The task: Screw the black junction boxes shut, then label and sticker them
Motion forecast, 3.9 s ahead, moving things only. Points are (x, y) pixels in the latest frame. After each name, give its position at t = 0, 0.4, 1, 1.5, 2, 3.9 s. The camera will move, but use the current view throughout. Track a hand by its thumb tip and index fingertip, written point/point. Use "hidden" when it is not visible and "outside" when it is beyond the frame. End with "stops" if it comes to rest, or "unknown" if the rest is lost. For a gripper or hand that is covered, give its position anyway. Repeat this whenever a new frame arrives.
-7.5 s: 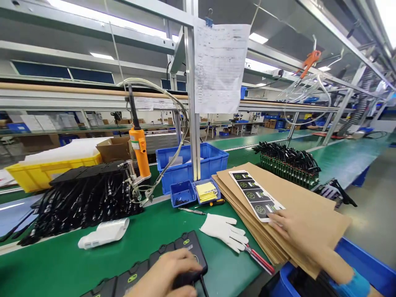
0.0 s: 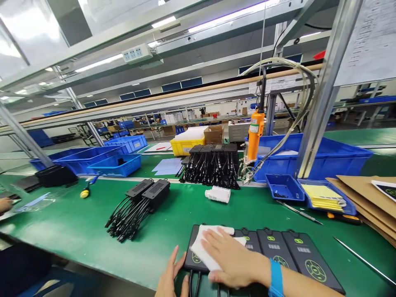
white work glove: (207, 245) (196, 244) (343, 221) (380, 244) stops
batch of black junction boxes with green stickers: (257, 254) (257, 254) (253, 254) (247, 249) (241, 251) (308, 258)
left hand: (179, 271)/(175, 245) (180, 273)/(164, 248) (216, 254)/(214, 228) outside/(289, 218) (286, 296)/(257, 211) (281, 272)/(282, 220)
right hand: (209, 278)/(202, 240) (199, 273)/(186, 253) (350, 238)/(337, 222) (318, 290)/(314, 249) (275, 263)/(266, 238) outside/(320, 224)

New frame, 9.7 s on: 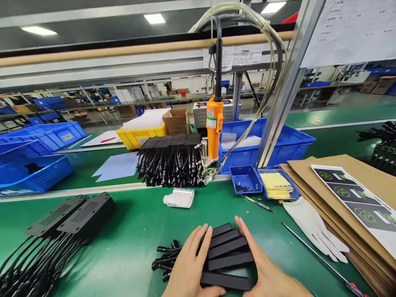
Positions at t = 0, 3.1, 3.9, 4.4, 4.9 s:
red-handled screwdriver: (328, 264) hidden hidden (302, 240) (302, 240)
left hand: (221, 285)/(211, 229) (229, 274)/(226, 229) (226, 288)/(211, 232) outside/(195, 236) outside/(196, 234)

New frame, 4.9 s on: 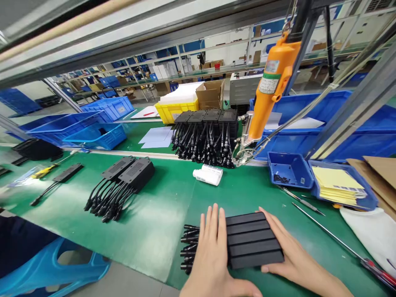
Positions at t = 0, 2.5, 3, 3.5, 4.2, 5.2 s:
batch of plain black junction boxes with cables: (249, 240) (246, 243) (239, 241) (233, 238) stops
right hand: (259, 266)/(262, 212) (277, 265)/(266, 230) (302, 268)/(295, 237) (230, 255)/(229, 216) (291, 282)/(285, 253) unknown

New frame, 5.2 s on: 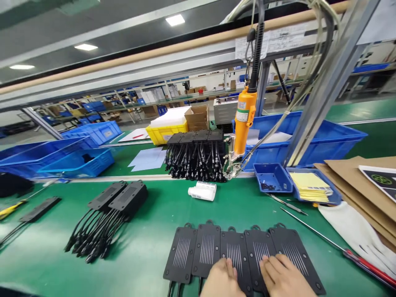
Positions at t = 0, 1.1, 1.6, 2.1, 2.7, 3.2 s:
batch of plain black junction boxes with cables: (235, 258) (255, 245) (235, 257) (231, 249) (208, 244) (208, 244)
curled strip of white labels: (203, 191) (203, 191) (203, 191) (203, 191) (204, 202) (201, 203)

